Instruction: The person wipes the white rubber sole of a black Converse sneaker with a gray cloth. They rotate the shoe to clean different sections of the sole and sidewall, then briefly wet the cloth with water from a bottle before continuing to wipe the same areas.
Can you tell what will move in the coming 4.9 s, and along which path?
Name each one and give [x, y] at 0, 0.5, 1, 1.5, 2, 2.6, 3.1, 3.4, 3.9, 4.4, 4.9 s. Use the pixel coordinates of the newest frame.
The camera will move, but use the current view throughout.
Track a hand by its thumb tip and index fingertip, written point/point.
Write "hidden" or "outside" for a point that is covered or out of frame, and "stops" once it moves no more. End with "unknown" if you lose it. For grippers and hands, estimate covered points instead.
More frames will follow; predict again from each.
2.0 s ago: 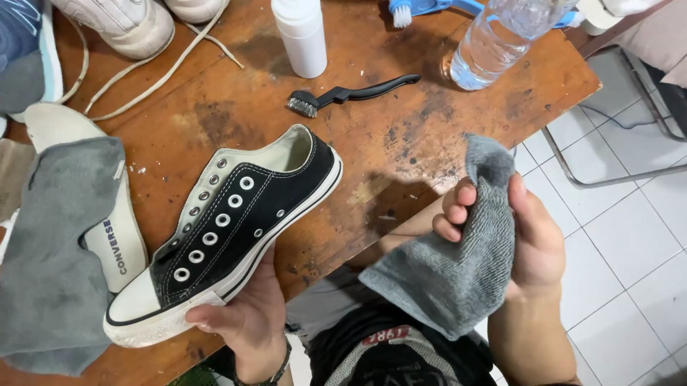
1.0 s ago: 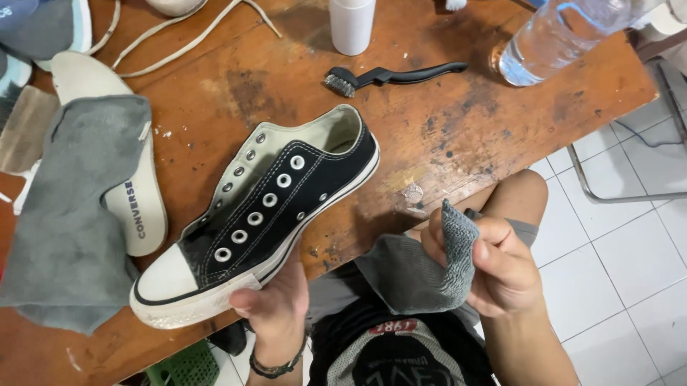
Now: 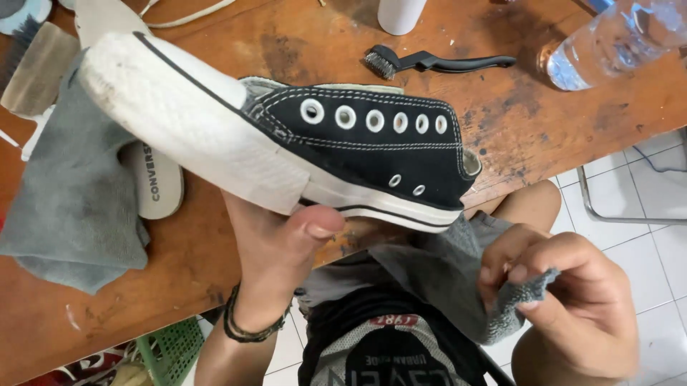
black Converse sneaker: [311, 145] [378, 183] [414, 187] [395, 187] [365, 134] [368, 154] [375, 151] [372, 151] [381, 158] [386, 166] [387, 168]
small gray wiping cloth: [472, 279] [456, 261] [474, 243] [479, 247] [479, 239] [461, 237] [439, 255] [431, 248] [443, 238] [443, 242] [453, 247]
left hand: [327, 220]/[283, 120] [293, 261]/[340, 235] [350, 262]/[354, 216] [371, 278]/[400, 182] [328, 237]/[367, 155] [334, 264]/[384, 166] [361, 256]/[386, 180] [313, 201]/[348, 149] [359, 217]/[367, 164] [331, 187]/[359, 126] [311, 186]/[374, 171]
right hand: [532, 293]/[526, 275] [497, 211]/[486, 200] [490, 200]/[464, 181] [494, 204]/[490, 189] [504, 198]/[528, 196] [472, 214]/[470, 204] [446, 238]/[447, 223] [420, 234]/[415, 217] [422, 226]/[421, 214] [423, 223]/[428, 214] [439, 244]/[446, 225]

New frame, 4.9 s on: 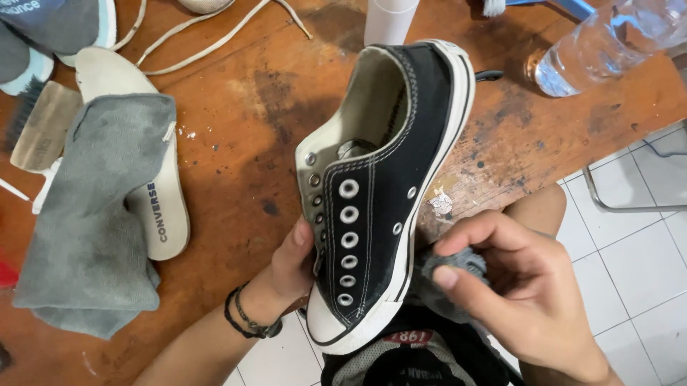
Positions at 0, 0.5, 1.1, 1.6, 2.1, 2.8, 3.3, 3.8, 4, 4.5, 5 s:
black Converse sneaker: [381, 198] [396, 212] [398, 215] [401, 215] [395, 211] [396, 211] [394, 213] [396, 209] [397, 211] stops
small gray wiping cloth: [453, 273] [452, 264] [440, 250] [450, 240] [443, 237] [445, 237] [442, 231] [442, 236] [442, 240] [446, 237] [444, 242]
left hand: [307, 225]/[368, 200] [329, 271]/[394, 195] [353, 275]/[375, 179] [354, 274]/[375, 169] [358, 273]/[384, 166] [358, 272]/[396, 188] [358, 269]/[394, 203] [362, 267]/[394, 210] stops
right hand: [439, 270]/[444, 251] [459, 270]/[459, 265] [442, 282]/[446, 257] [448, 248]/[451, 254] [440, 246]/[443, 244] [443, 255]/[441, 247] [453, 246]/[441, 233] [450, 249]/[444, 231] [441, 253]/[441, 241] [434, 251]/[442, 244] [440, 241]/[447, 237]

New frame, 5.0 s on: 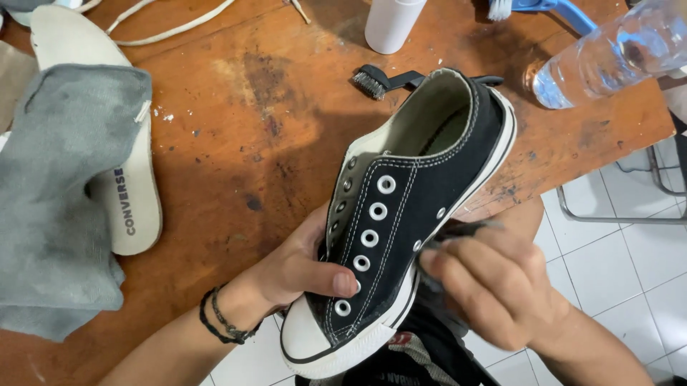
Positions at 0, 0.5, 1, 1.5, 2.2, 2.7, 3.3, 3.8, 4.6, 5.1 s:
black Converse sneaker: [396, 223] [393, 223] [393, 220] [394, 217] [393, 210] stops
small gray wiping cloth: [440, 252] [451, 245] [498, 238] [483, 257] [438, 287] [425, 282] [412, 312] [439, 272] [429, 285] [422, 302]
left hand: [359, 280]/[393, 219] [352, 275]/[395, 211] [332, 257]/[395, 223] [333, 257]/[397, 220] [341, 260]/[390, 214] [349, 262]/[391, 208] [358, 264]/[381, 187] [358, 263]/[384, 196] stops
right hand: [436, 251]/[444, 247] [468, 227]/[467, 220] [568, 221]/[552, 207] [511, 239]/[495, 230] [435, 286]/[432, 272] [434, 291]/[422, 269] [427, 318]/[414, 286] [453, 267]/[445, 250] [438, 287]/[430, 267] [445, 301]/[416, 282]

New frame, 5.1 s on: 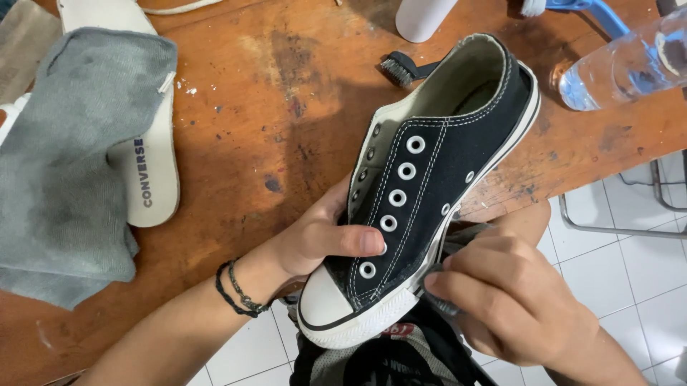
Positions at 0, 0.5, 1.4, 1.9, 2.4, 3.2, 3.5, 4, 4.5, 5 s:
small gray wiping cloth: [443, 289] [444, 269] [452, 267] [451, 262] [451, 264] [445, 275] [454, 259] [442, 271] [445, 269] [453, 256]
left hand: [382, 242]/[413, 184] [384, 239]/[415, 191] [384, 250]/[414, 197] [385, 251]/[414, 196] [384, 252]/[415, 197] [385, 252]/[413, 202] [386, 253]/[417, 203] [386, 254]/[415, 199] [386, 258]/[413, 202] [384, 252]/[413, 200]
right hand: [466, 290]/[438, 269] [456, 272]/[436, 256] [473, 263]/[449, 244] [474, 261]/[448, 243] [461, 266]/[447, 244] [467, 275]/[445, 249] [470, 257]/[452, 237] [466, 284]/[441, 258] [465, 281]/[444, 253] [473, 252]/[453, 236]

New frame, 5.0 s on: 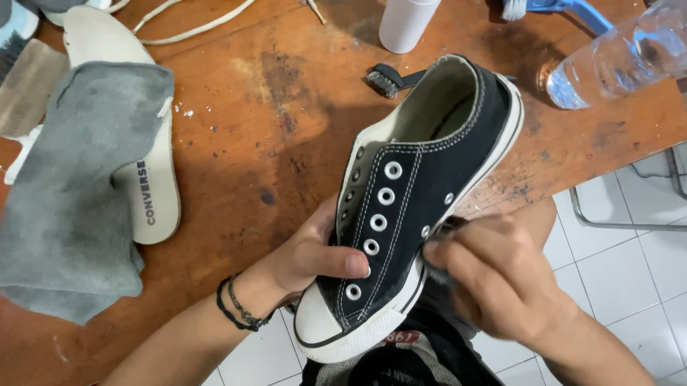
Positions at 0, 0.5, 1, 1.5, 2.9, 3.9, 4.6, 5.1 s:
black Converse sneaker: [405, 210] [407, 211] [409, 209] [404, 208] [395, 204] [394, 202] [414, 201] [370, 177]
small gray wiping cloth: [438, 263] [441, 264] [437, 277] [511, 243] [498, 243] [480, 239] [448, 253] [416, 251]
left hand: [369, 261]/[400, 209] [370, 265]/[402, 208] [372, 266]/[401, 209] [359, 255]/[398, 202] [320, 199]/[385, 220] [334, 242]/[387, 191] [372, 308]/[387, 168] [390, 228]/[325, 144]
right hand: [457, 258]/[437, 243] [453, 270]/[437, 242] [456, 274]/[437, 250] [572, 220]/[574, 205] [556, 221]/[564, 211] [486, 224]/[479, 211] [442, 230]/[447, 221] [430, 195]/[423, 190]

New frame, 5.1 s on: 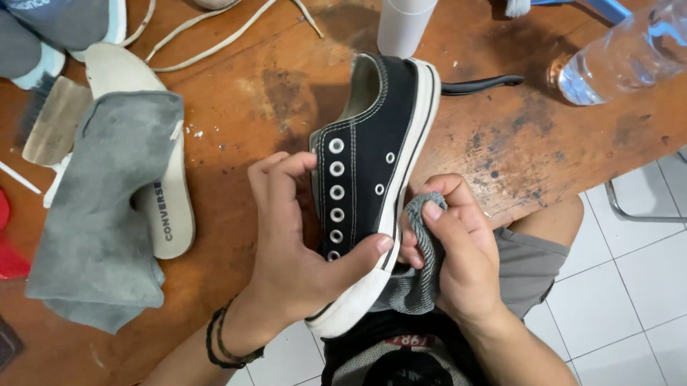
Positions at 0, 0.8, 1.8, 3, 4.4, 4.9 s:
black Converse sneaker: [367, 193] [400, 187] [363, 245] [365, 234] [332, 210] [333, 215]
small gray wiping cloth: [419, 263] [431, 264] [462, 296] [422, 268] [397, 247] [396, 246]
left hand: [388, 243]/[322, 162] [417, 196]/[406, 172] [381, 252]/[365, 245] [382, 251]/[342, 237] [349, 215]/[333, 209] [352, 222]/[328, 214]
right hand: [430, 207]/[425, 201] [445, 233]/[433, 224] [474, 290]/[475, 283] [427, 286]/[422, 249] [393, 236]/[394, 223] [413, 252]/[403, 229]

